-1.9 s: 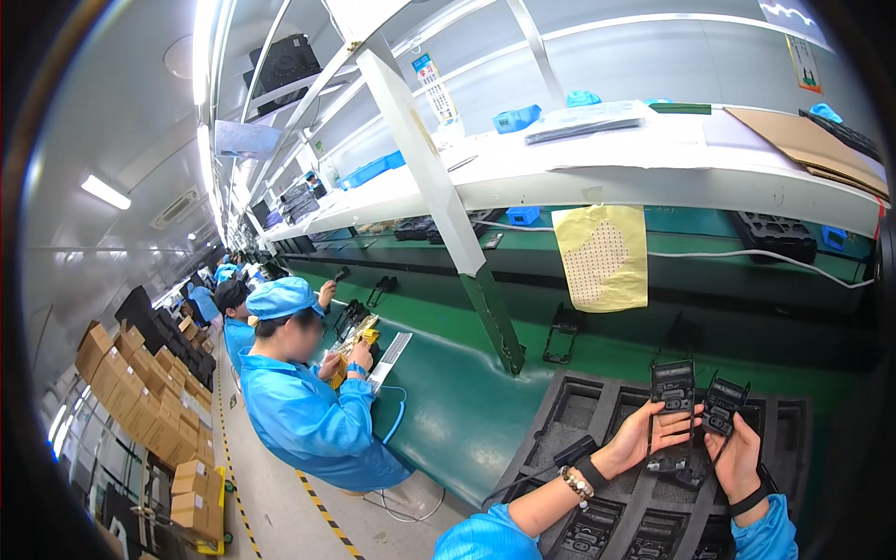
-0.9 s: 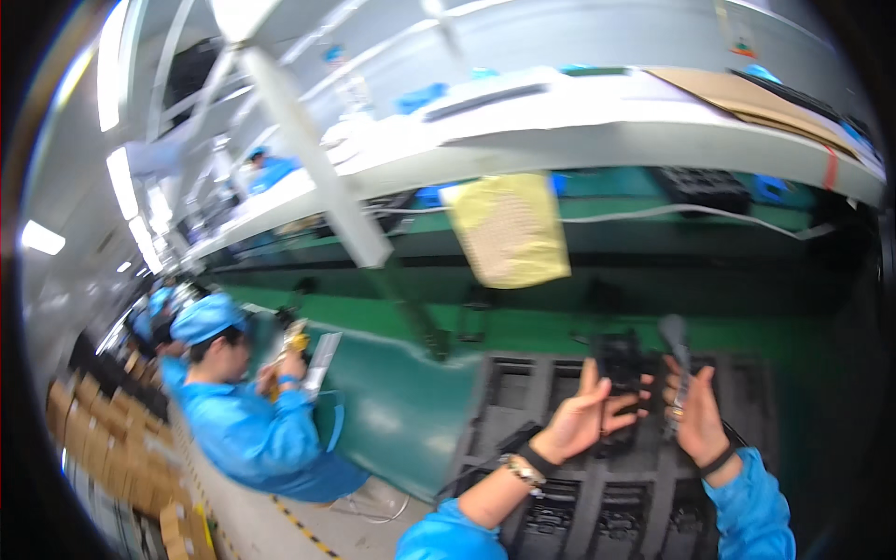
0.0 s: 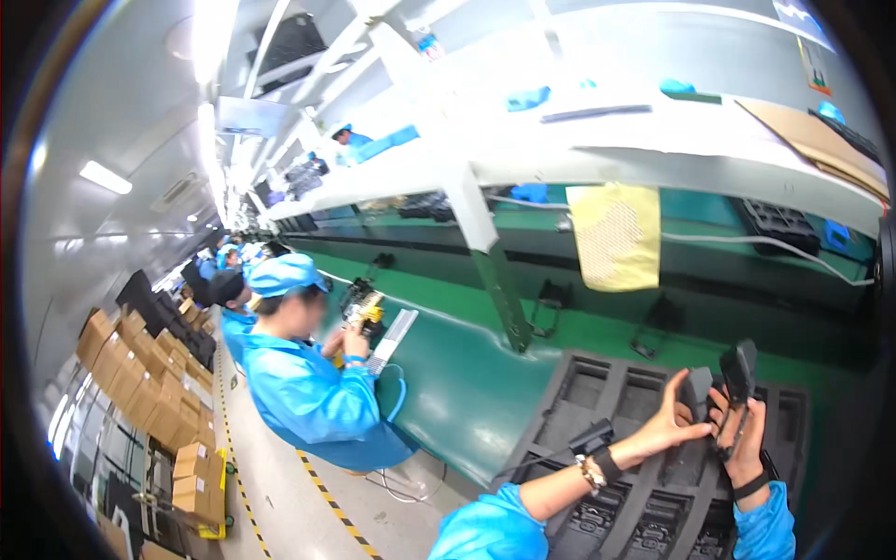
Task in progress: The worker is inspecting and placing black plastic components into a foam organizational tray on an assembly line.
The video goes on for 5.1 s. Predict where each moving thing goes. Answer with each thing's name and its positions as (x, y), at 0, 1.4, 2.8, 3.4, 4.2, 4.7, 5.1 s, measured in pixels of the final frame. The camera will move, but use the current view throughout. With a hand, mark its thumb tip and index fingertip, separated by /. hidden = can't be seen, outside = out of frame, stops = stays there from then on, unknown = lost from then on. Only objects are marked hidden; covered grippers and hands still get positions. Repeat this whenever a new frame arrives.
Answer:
black plastic housing frame: (694, 409) (661, 385) (683, 372) (683, 380) (684, 381) (661, 384) (666, 383)
black plastic housing frame: (735, 392) (712, 395) (726, 370) (723, 377) (725, 382) (710, 391) (733, 398)
left hand: (706, 426)/(682, 370) (676, 381)/(670, 386) (677, 364)/(675, 360) (675, 372)/(675, 369) (661, 366)/(673, 366) (641, 366)/(667, 363) (652, 374)/(663, 364)
right hand: (755, 397)/(729, 387) (736, 395)/(716, 396) (742, 375)/(726, 377) (742, 380)/(727, 380) (744, 393)/(730, 387) (731, 400)/(718, 388) (736, 395)/(715, 386)

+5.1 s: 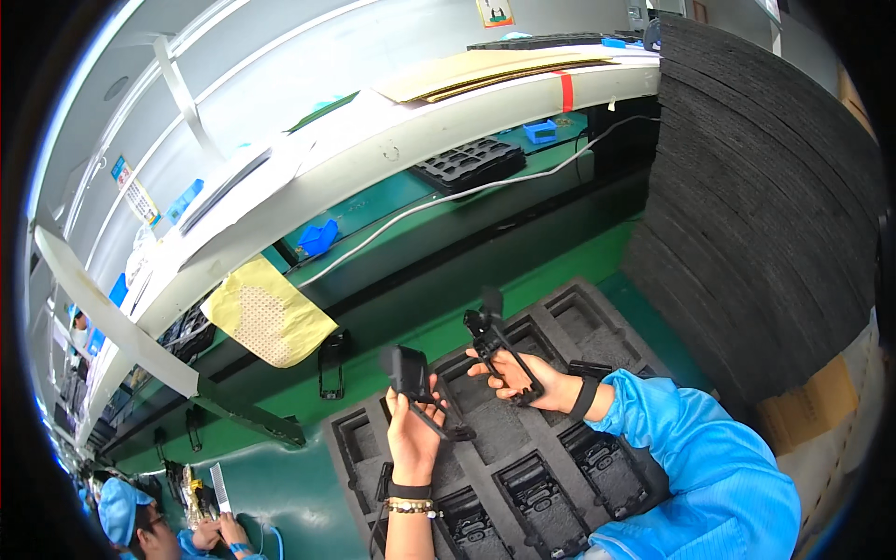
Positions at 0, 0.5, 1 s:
black plastic housing frame: (420, 389) (382, 325) (423, 323)
black plastic housing frame: (498, 350) (518, 280) (530, 255)
left hand: (398, 395)/(405, 375) (380, 338)/(367, 319) (417, 325)/(404, 316)
right hand: (498, 347)/(472, 354) (521, 256)/(507, 273) (536, 253)/(536, 249)

